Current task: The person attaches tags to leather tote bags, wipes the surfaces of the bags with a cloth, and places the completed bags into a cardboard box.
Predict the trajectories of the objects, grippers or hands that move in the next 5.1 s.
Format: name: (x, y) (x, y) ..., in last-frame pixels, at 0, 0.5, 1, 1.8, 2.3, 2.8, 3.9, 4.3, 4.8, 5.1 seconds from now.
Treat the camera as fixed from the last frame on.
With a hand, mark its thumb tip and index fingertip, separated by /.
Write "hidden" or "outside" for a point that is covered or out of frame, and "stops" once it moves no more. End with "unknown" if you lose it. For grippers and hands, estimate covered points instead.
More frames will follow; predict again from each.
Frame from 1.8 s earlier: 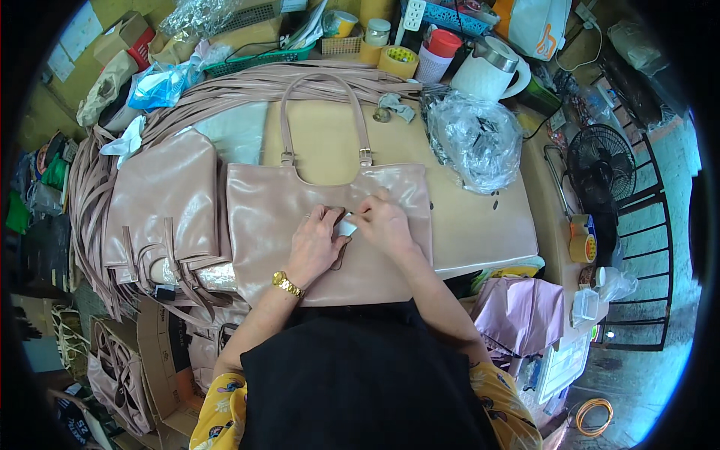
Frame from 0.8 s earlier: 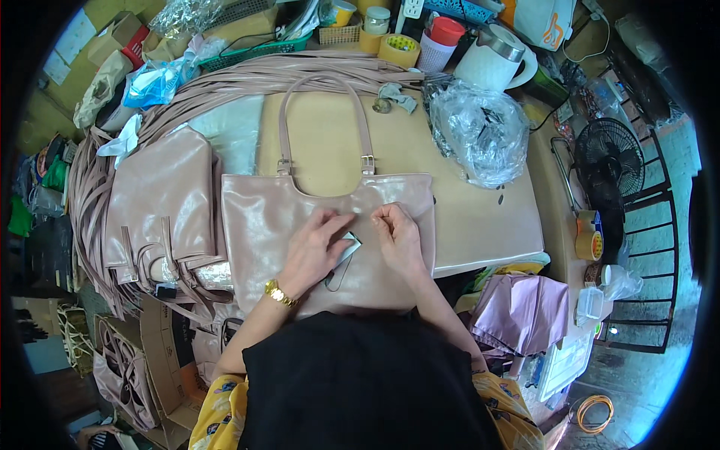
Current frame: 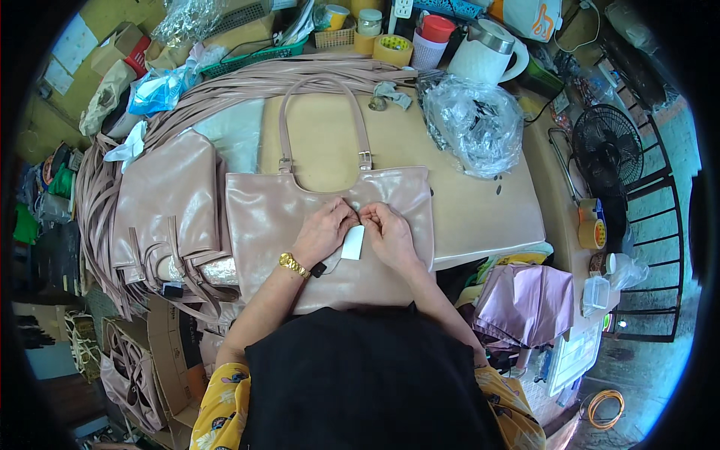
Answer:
black and white hang tag: (352, 243) (372, 237) (388, 215) stops
left hand: (353, 220)/(350, 216) (347, 204)/(341, 201) (365, 158)/(361, 169) (367, 177)/(354, 159) stops
right hand: (368, 220)/(368, 212) (362, 221)/(366, 203) (390, 167)/(393, 168) (373, 159)/(378, 159) (374, 160)/(377, 160) (376, 158)/(377, 155) (380, 150)/(374, 149) (384, 151)/(383, 148) (377, 155)/(374, 153) (376, 155)/(374, 151)

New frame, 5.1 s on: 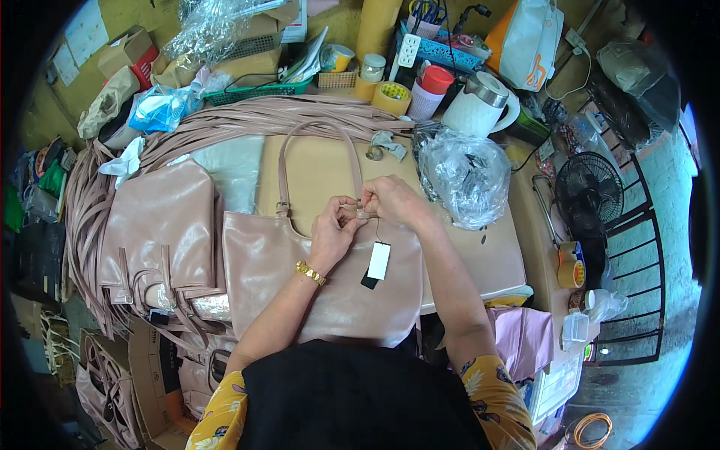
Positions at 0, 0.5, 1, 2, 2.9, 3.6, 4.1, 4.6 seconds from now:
black and white hang tag: (378, 262) (365, 256) (357, 232) (350, 242) stops
left hand: (361, 221)/(351, 203) (347, 222)/(335, 209) (355, 243)/(351, 232) (342, 214)/(343, 222) (343, 221)/(343, 212) stops
right hand: (371, 206)/(370, 201) (355, 222)/(350, 219) (370, 202)/(368, 203) (359, 218)/(360, 217) (357, 219)/(358, 218) stops

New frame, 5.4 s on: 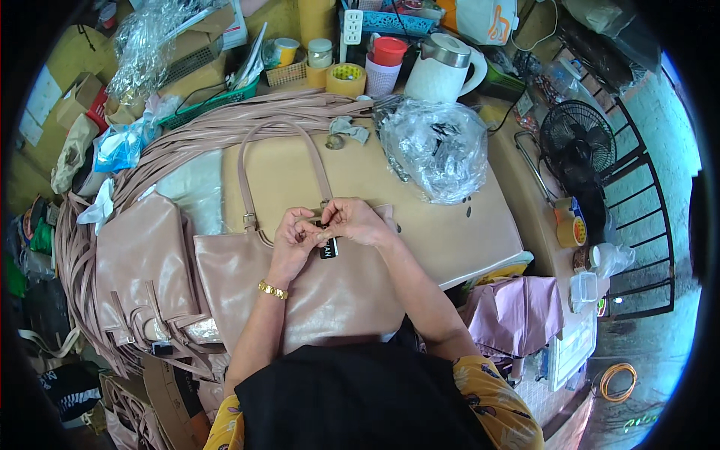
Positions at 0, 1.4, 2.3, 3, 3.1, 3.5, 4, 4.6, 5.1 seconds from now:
black and white hang tag: (328, 244) (314, 213) (325, 219) (330, 236) stops
small grey cloth: (350, 128) (367, 135) (348, 209) hidden hidden hidden (356, 156) stops
pink leather strap: hidden hidden hidden hidden hidden (224, 99) (279, 316) (282, 115) (283, 114)
left hand: (322, 230)/(312, 215) (300, 225)/(306, 218) (316, 240)/(322, 225) (221, 153)/(223, 140) (223, 151)/(224, 140) (201, 107)/(201, 96) (139, 347)/(140, 349) (277, 247)/(284, 255) (250, 221)/(249, 219)
right hand: (320, 234)/(325, 223) (362, 144)/(359, 139) (365, 210)/(357, 205) (348, 169)/(343, 149) (347, 171)/(342, 151) (278, 150)/(280, 121) (506, 257)/(515, 257) (285, 236)/(290, 246) (292, 219)/(289, 223)

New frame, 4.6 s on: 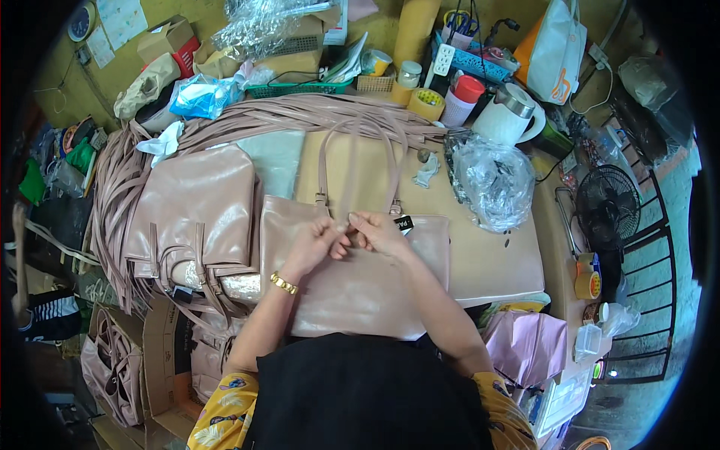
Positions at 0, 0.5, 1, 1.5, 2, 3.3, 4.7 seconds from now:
pink leather strap: (377, 116) (376, 115) (354, 112) (354, 118) (361, 111) (365, 143) (344, 155)
left hand: (342, 227)/(345, 236) (319, 199)/(318, 197) (313, 218)/(308, 208) (317, 237)/(311, 216) (321, 246)/(313, 219) (318, 234)/(313, 216) (323, 228)/(301, 214)
right hand: (350, 221)/(350, 231) (359, 208)/(354, 211) (320, 187)/(320, 189) (323, 212)/(327, 214) (329, 209)/(333, 212) (327, 307)/(314, 304) (327, 216)/(328, 209)

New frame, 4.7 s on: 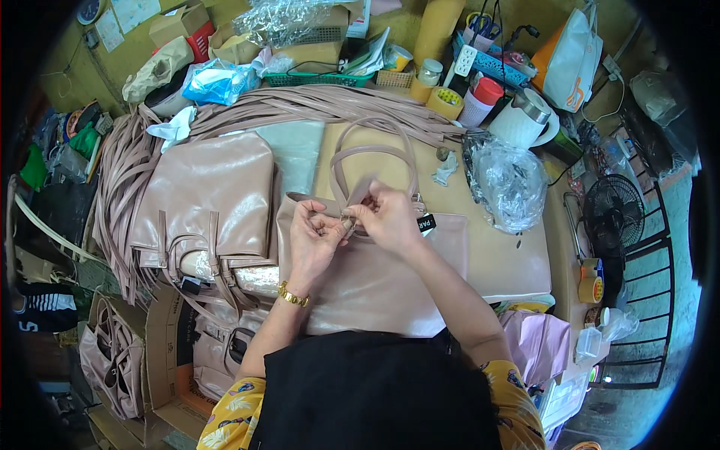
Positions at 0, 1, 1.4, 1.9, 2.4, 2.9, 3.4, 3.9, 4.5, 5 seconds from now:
pink leather strap: (371, 148) (377, 125) stops
left hand: (346, 222)/(323, 206) (341, 205)/(336, 176) (340, 205)/(334, 177) (341, 206)/(335, 178) (343, 207)/(334, 177) (341, 207)/(333, 176) (341, 207)/(335, 176) (344, 210)/(334, 177) (334, 166)/(323, 165) (336, 178)/(329, 171)
right hand: (352, 210)/(354, 203) (355, 190)/(353, 188) (347, 183)/(347, 181) (355, 187)/(354, 186) (348, 192)/(349, 191) (345, 198)/(351, 199) (346, 194)/(351, 195) (343, 201)/(347, 199) (331, 216)/(352, 209) (337, 256)/(338, 252)

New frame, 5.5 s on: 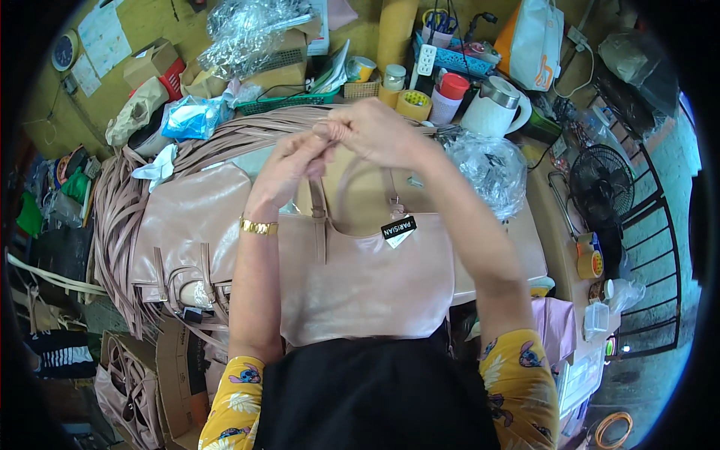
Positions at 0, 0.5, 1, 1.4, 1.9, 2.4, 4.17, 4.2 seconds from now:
black and white hang tag: (398, 231) (398, 231) (398, 231) (409, 235) (431, 251) stops
pink leather strap: (349, 146) (364, 135) (359, 139) (370, 157) (374, 159) (387, 161) (372, 154) (373, 154)
left hand: (320, 133)/(321, 156) (350, 155)/(351, 170) (272, 139)/(274, 147) (410, 277)/(402, 241) (393, 203)/(389, 197) (400, 244)/(395, 226) (402, 229)/(388, 208) (402, 229)/(387, 208)
right hand: (325, 132)/(336, 139) (402, 150)/(406, 115) (484, 206)/(478, 212) (429, 261)/(426, 248) (430, 270)/(434, 260) (400, 217)/(396, 207) (417, 189)/(416, 190) (417, 188)/(416, 188)

